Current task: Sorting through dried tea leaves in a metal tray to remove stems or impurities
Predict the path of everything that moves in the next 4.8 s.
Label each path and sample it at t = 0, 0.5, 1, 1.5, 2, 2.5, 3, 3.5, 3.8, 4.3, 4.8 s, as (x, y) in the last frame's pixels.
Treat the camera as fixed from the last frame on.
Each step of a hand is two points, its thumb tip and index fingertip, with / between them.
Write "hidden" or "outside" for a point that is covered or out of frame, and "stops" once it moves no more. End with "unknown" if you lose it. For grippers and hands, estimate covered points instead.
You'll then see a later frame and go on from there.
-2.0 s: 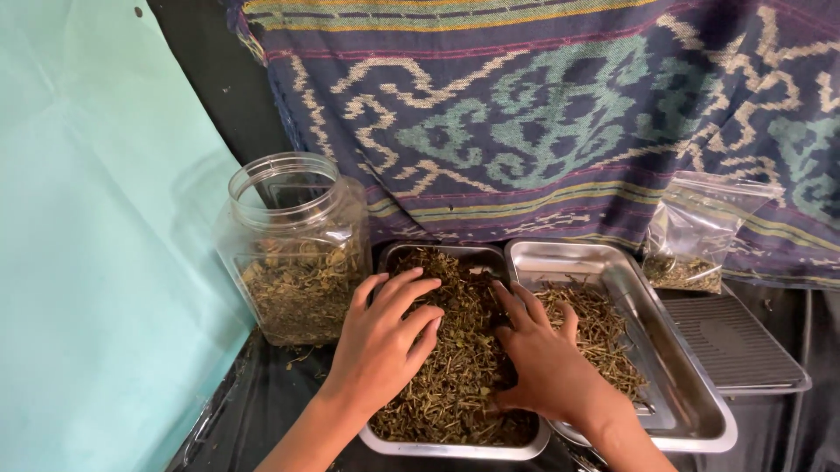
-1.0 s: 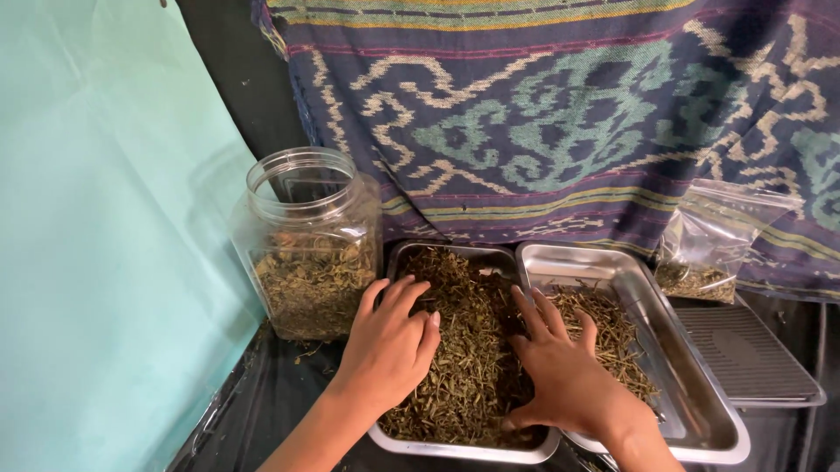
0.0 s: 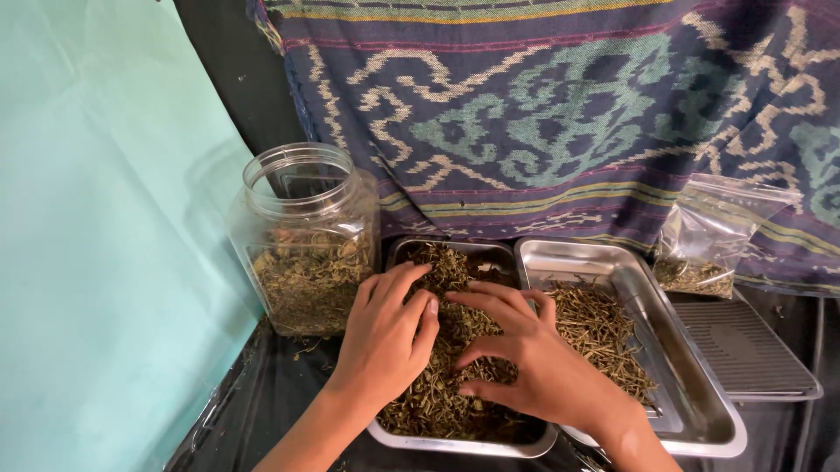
small dried tea leaf: hidden hidden (473, 332) (407, 244) hidden hidden hidden hidden hidden hidden hidden
small dried tea leaf: hidden hidden hidden hidden hidden hidden hidden (477, 343) (379, 223) hidden hidden
left hand: (435, 302)/(430, 303) (443, 320)/(452, 311) (472, 342)/(464, 328) (405, 244)/(398, 235) (312, 169)/(322, 175) (441, 311)/(441, 309) (459, 336)/(462, 326) (472, 346)/(466, 340) (371, 217)/(363, 228) (340, 213)/(340, 208) (396, 432)/(394, 383)
right hand: (458, 393)/(460, 374) (474, 358)/(476, 359) (480, 331)/(477, 330) (484, 340)/(481, 330) (483, 337)/(480, 327) (477, 408)/(494, 389) (481, 379)/(490, 375) (483, 366)/(490, 356) (482, 362)/(489, 358) (482, 358)/(488, 355) (480, 365)/(486, 359)

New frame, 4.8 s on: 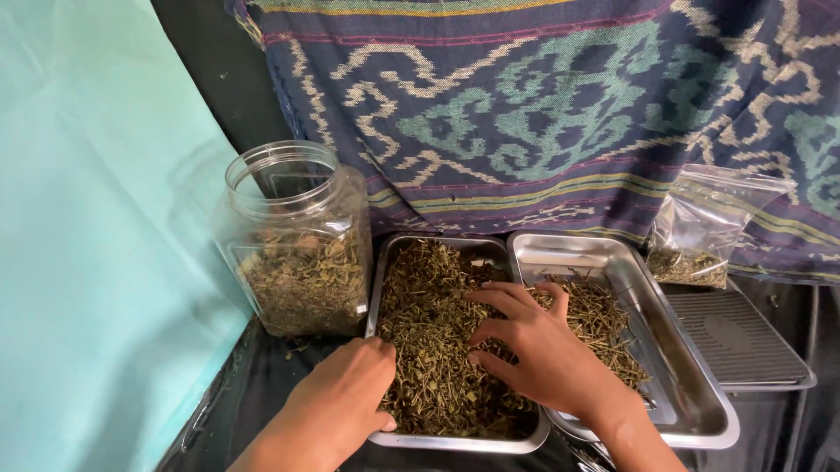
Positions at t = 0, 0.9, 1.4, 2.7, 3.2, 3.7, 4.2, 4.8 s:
pile of dried tea leaves: (440, 345) (440, 345) (444, 355) (435, 347) (432, 343) (440, 338) (421, 353) (435, 347)
left hand: (387, 430)/(384, 381) (387, 399)/(381, 391) (451, 349)/(464, 320) (425, 326)/(419, 321) (396, 292)/(403, 279) (381, 285)/(392, 270) (397, 296)/(406, 286) (439, 339)/(429, 324)
right hand: (469, 361)/(476, 355) (471, 360)/(477, 354) (474, 355)/(477, 347) (454, 367)/(461, 361) (407, 415)/(389, 388) (383, 418)/(381, 414) (430, 351)/(432, 344) (455, 336)/(451, 331)

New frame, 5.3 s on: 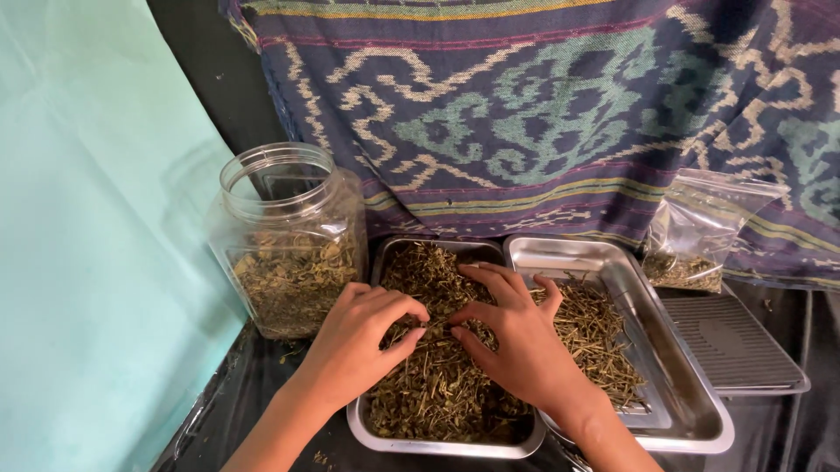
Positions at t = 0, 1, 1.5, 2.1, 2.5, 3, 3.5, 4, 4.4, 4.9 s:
small dried tea sprig: (430, 325) (407, 260) (436, 327) (310, 162) hidden hidden hidden hidden hidden hidden
left hand: (423, 333)/(424, 322) (402, 267)/(404, 250) (431, 332)/(427, 326) (300, 171)/(304, 173) (319, 202)/(335, 207) (428, 326)/(428, 313) (409, 315)/(422, 299) (416, 320)/(426, 305) (419, 324)/(422, 317) (418, 322)/(421, 317)
right hand: (456, 336)/(452, 329) (440, 340)/(440, 327) (444, 331)/(442, 326) (448, 330)/(446, 325) (446, 346)/(450, 339) (458, 397)/(466, 337) (427, 419)/(414, 328) (441, 361)/(429, 335) (477, 315)/(467, 306) (446, 349)/(451, 345)

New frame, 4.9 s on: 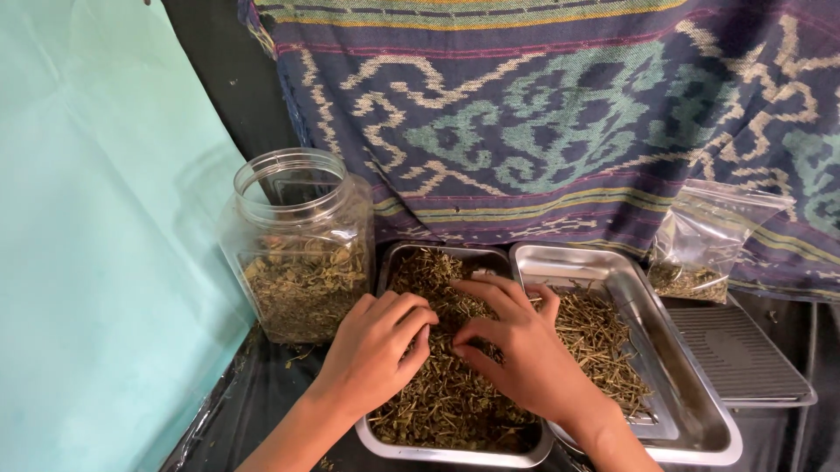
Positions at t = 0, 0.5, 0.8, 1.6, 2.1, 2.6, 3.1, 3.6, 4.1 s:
small dried tea sprig: hidden hidden hidden (435, 363) (451, 347) (449, 342) (455, 344) (380, 235) hidden
left hand: (427, 328)/(430, 323) (429, 360)/(424, 343) (428, 369)/(416, 359) (432, 368)/(426, 361) (445, 347)/(442, 350) (442, 346)/(440, 346) (454, 356)/(452, 355) (372, 241)/(369, 238) (421, 289)/(419, 282)
right hand: (455, 356)/(459, 351) (466, 341)/(464, 333) (466, 339)/(464, 334) (466, 340)/(466, 333) (453, 361)/(455, 356) (459, 341)/(463, 344) (461, 334)/(469, 339) (480, 315)/(487, 318) (454, 390)/(452, 312)

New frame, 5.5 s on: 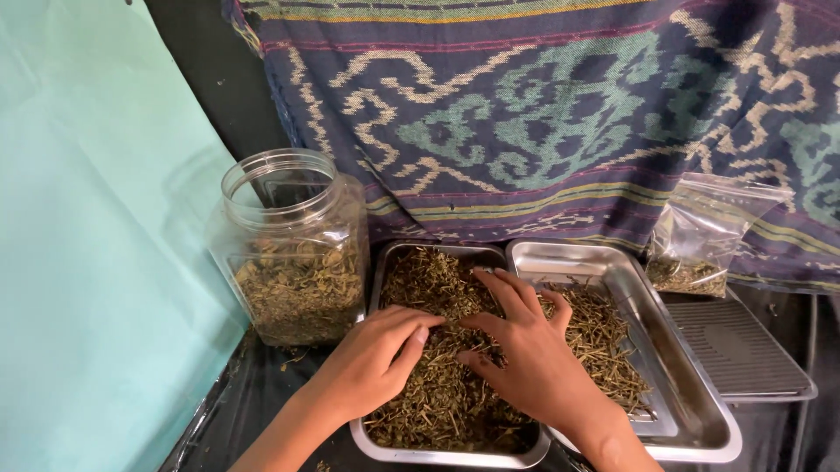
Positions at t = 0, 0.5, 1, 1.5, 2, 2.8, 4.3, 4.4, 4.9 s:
pile of dried tea leaves: (444, 355) (442, 354) (445, 355) (438, 353) (437, 357) (433, 359) (427, 344) (427, 344) (421, 354)
left hand: (428, 331)/(444, 320) (418, 328)/(431, 311) (419, 328)/(424, 323) (421, 328)/(426, 320) (413, 326)/(414, 320) (395, 316)/(416, 304) (408, 316)/(417, 306) stops
right hand: (461, 358)/(457, 328) (465, 346)/(455, 315) (467, 342)/(471, 341) (469, 419)/(470, 419) (451, 358)/(449, 342) (447, 351)/(443, 333) (404, 383)/(419, 375) (402, 392)/(406, 376) (416, 388)/(408, 379)

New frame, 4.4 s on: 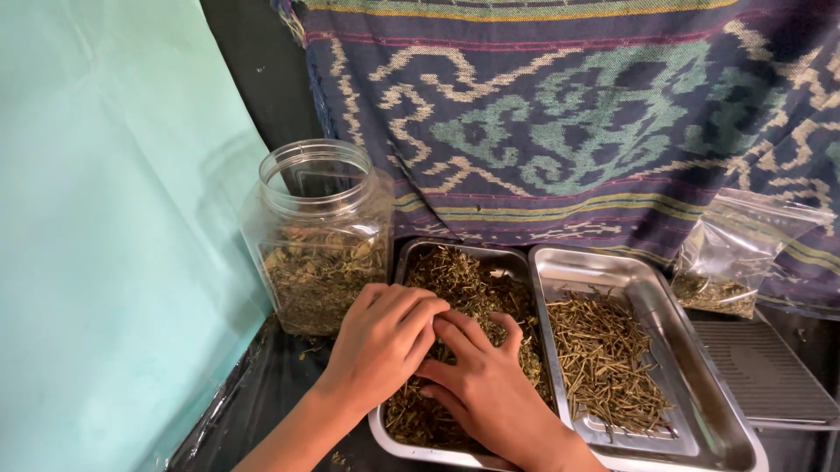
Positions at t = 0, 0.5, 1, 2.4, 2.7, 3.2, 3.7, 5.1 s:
pile of dried tea leaves: (454, 344) (450, 353) (473, 365) (473, 365) (473, 365) (473, 365) (473, 365) (464, 350)
thin dried tea stem: hidden (431, 379) (469, 339) (492, 321) (468, 336) (554, 303) hidden hidden
left hand: (435, 315)/(445, 305) (434, 317)/(444, 307) (463, 348)/(467, 334) (456, 348)/(454, 336) (457, 346)/(458, 337) (454, 343)/(464, 326) (454, 347)/(456, 340) (403, 373)/(397, 377)
right hand: (423, 389)/(427, 374) (438, 387)/(430, 377) (469, 350)/(470, 341) (493, 332)/(492, 316) (478, 347)/(475, 342) (547, 308)/(560, 305) (504, 336)/(501, 329) (427, 403)/(426, 393)

